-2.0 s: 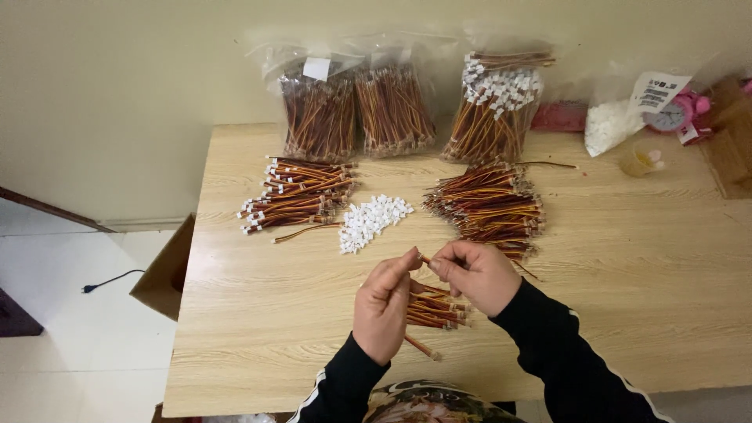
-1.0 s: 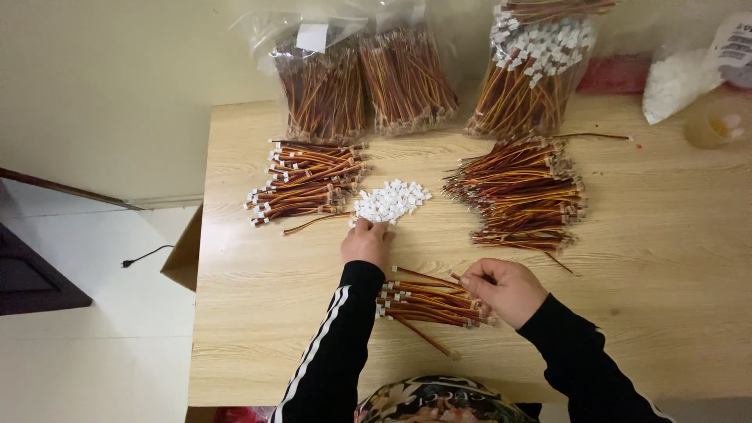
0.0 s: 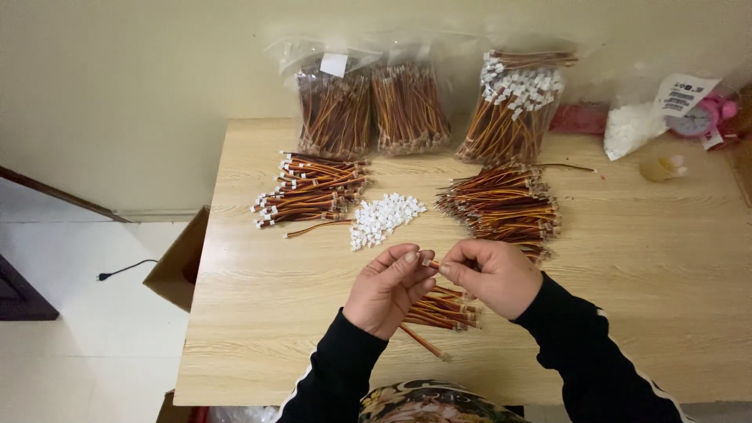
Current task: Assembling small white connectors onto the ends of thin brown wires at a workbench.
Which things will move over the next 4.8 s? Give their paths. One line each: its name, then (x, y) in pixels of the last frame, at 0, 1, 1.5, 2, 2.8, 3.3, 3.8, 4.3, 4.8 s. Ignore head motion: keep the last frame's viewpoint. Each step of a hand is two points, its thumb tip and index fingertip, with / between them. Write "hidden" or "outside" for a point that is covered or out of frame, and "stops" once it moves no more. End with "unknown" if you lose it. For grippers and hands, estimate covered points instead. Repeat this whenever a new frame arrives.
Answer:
left hand: (412, 255)/(417, 248) (413, 265)/(420, 255) (412, 267)/(418, 255) (415, 266)/(419, 253) (416, 269)/(421, 257) (416, 269)/(420, 258) (422, 272)/(423, 256) (422, 268)/(425, 256) (419, 266)/(424, 256)

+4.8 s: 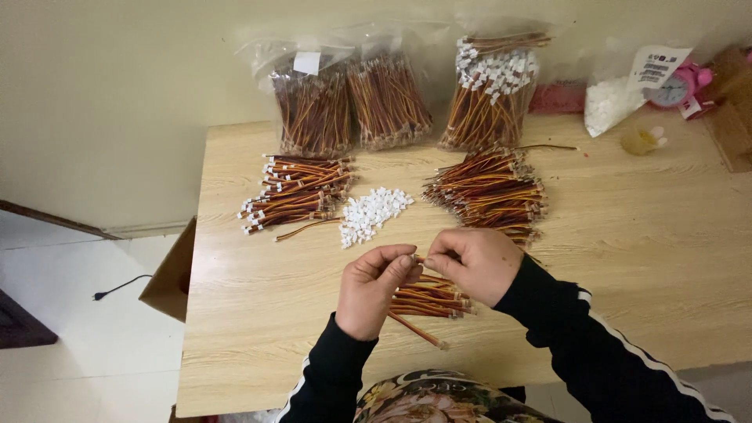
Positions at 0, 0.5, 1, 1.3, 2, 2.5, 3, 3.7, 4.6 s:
brown and orange wire: (456, 262) (456, 264) (455, 262) (456, 262) (469, 270) (424, 271) stops
small white connector: (415, 256) (414, 259) (413, 257) (412, 258) (414, 266) (385, 261) stops
left hand: (407, 259)/(412, 248) (408, 260)/(413, 251) (405, 258)/(411, 249) (405, 258)/(410, 249) (409, 272)/(411, 268) (395, 280)/(398, 281) (386, 286)/(382, 274) (388, 279)/(385, 266) (393, 284)/(389, 271)
right hand: (429, 262)/(433, 264) (429, 261)/(434, 264) (424, 266)/(432, 265) (425, 264)/(433, 269) (419, 268)/(430, 276) (472, 249)/(459, 259) (518, 238)/(528, 229) (534, 218)/(536, 219) (540, 185)/(537, 184)

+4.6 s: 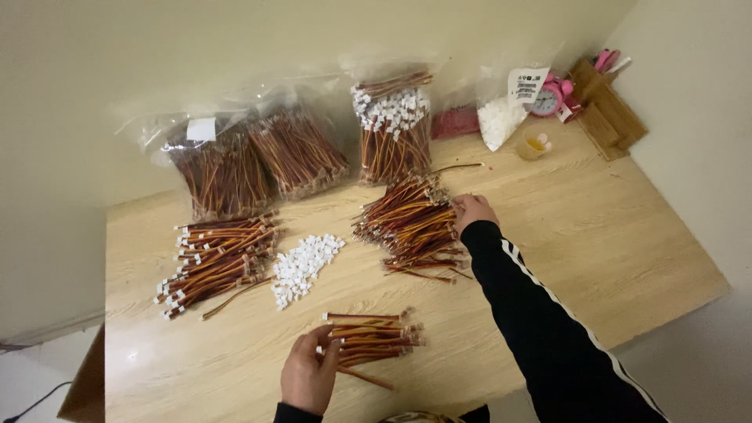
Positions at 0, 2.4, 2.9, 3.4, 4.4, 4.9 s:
brown and orange wire: hidden hidden hidden hidden (332, 303) (345, 317)

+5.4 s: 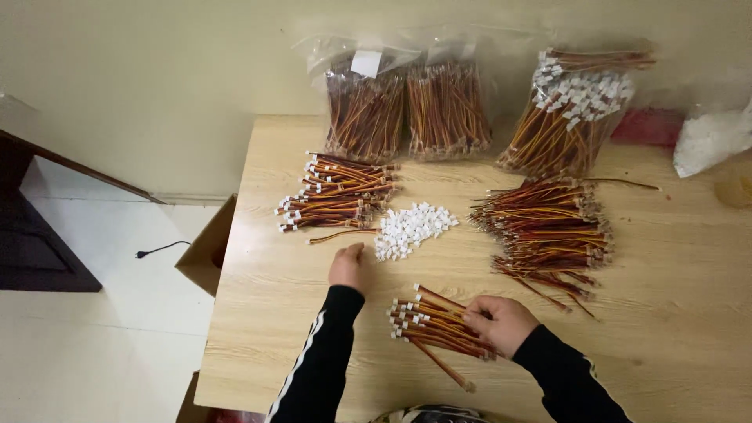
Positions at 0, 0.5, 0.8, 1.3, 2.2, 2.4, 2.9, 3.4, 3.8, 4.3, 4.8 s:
brown and orange wire: (488, 321) (495, 318) (497, 319) (502, 329) (487, 329) (489, 334) (485, 333) (485, 333) (485, 331) (484, 326) (486, 324)
small white connector: hidden hidden hidden hidden (430, 306) (435, 313) (437, 322) (436, 319) (438, 319) (438, 315) (439, 313)
left hand: (363, 254)/(363, 246) (376, 242)/(377, 228) (341, 245)/(349, 231) (384, 268)/(377, 254) (428, 312)/(431, 296) (429, 316)/(436, 304) (432, 325)/(441, 310) (430, 322)/(437, 308) (432, 325)/(437, 311) (430, 321)/(437, 306) (431, 317)/(436, 301)
right hand: (464, 316)/(472, 327) (474, 312)/(480, 323) (480, 315)/(484, 325) (484, 323)/(483, 329) (465, 322)/(470, 333) (467, 328)/(473, 339) (462, 327)/(472, 337) (460, 327)/(471, 339) (459, 322)/(471, 337) (456, 318)/(471, 333) (462, 314)/(474, 327)

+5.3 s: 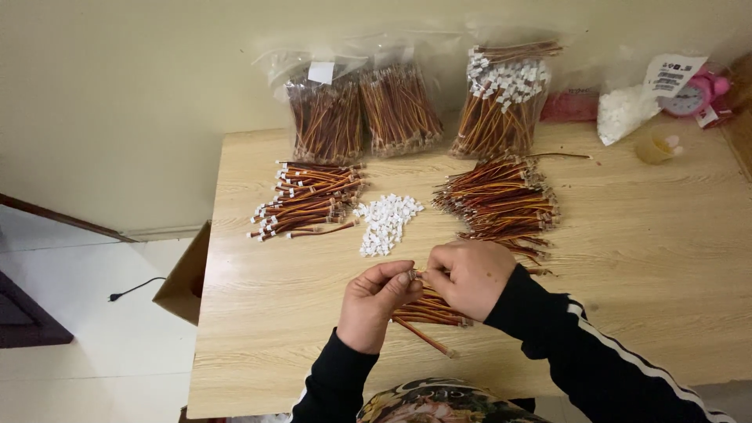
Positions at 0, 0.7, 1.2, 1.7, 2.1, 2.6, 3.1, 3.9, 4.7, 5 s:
brown and orange wire: (454, 276) (454, 274) (455, 272) (455, 273) (455, 272) (455, 272) (455, 269) (459, 269) (475, 275) (457, 281)
right hand: (427, 272)/(441, 282) (427, 273)/(438, 276) (431, 271)/(438, 278) (429, 270)/(435, 277) (429, 269)/(437, 275) (428, 265)/(439, 272) (424, 266)/(435, 267) (426, 269)/(437, 273) (427, 273)/(436, 278) (440, 259)/(448, 273)

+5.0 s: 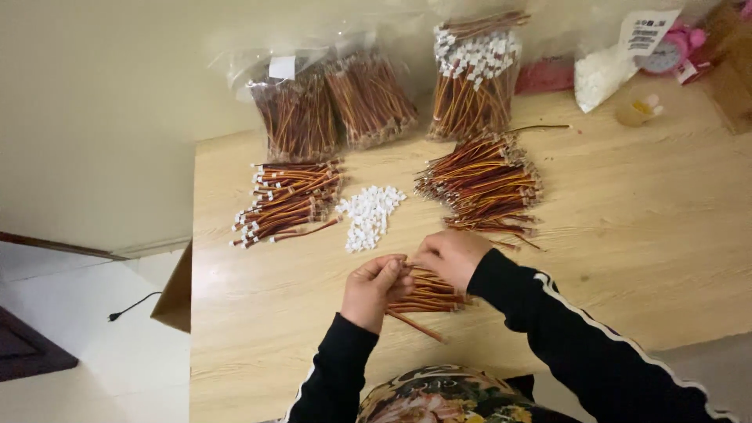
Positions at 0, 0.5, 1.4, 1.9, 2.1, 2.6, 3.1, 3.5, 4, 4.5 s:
brown and orange wire: (444, 264) (421, 262) (421, 262) (421, 262) (421, 262) hidden hidden hidden hidden hidden
small white connector: (407, 263) (379, 258) (379, 258) (379, 258) hidden hidden hidden hidden hidden hidden
brown and orange wire: hidden hidden hidden (507, 166) (511, 157) (455, 219) (445, 238) (456, 222) (436, 247) (425, 282)
left hand: (396, 260)/(402, 256) (368, 290)/(357, 280) (383, 288)/(381, 279) (388, 282)/(385, 271) (397, 262)/(394, 243) (431, 234)/(436, 222) (428, 247)/(434, 251) (403, 260)/(407, 267) (401, 258)/(402, 264) (393, 292)/(392, 296)
right hand: (422, 246)/(432, 258) (550, 242)/(549, 238) (516, 179)/(519, 168) (543, 162)/(546, 153) (546, 156)/(548, 145) (451, 226)/(443, 210) (437, 225)/(442, 235) (511, 182)/(512, 183) (413, 255)/(413, 248) (406, 289)/(406, 292)

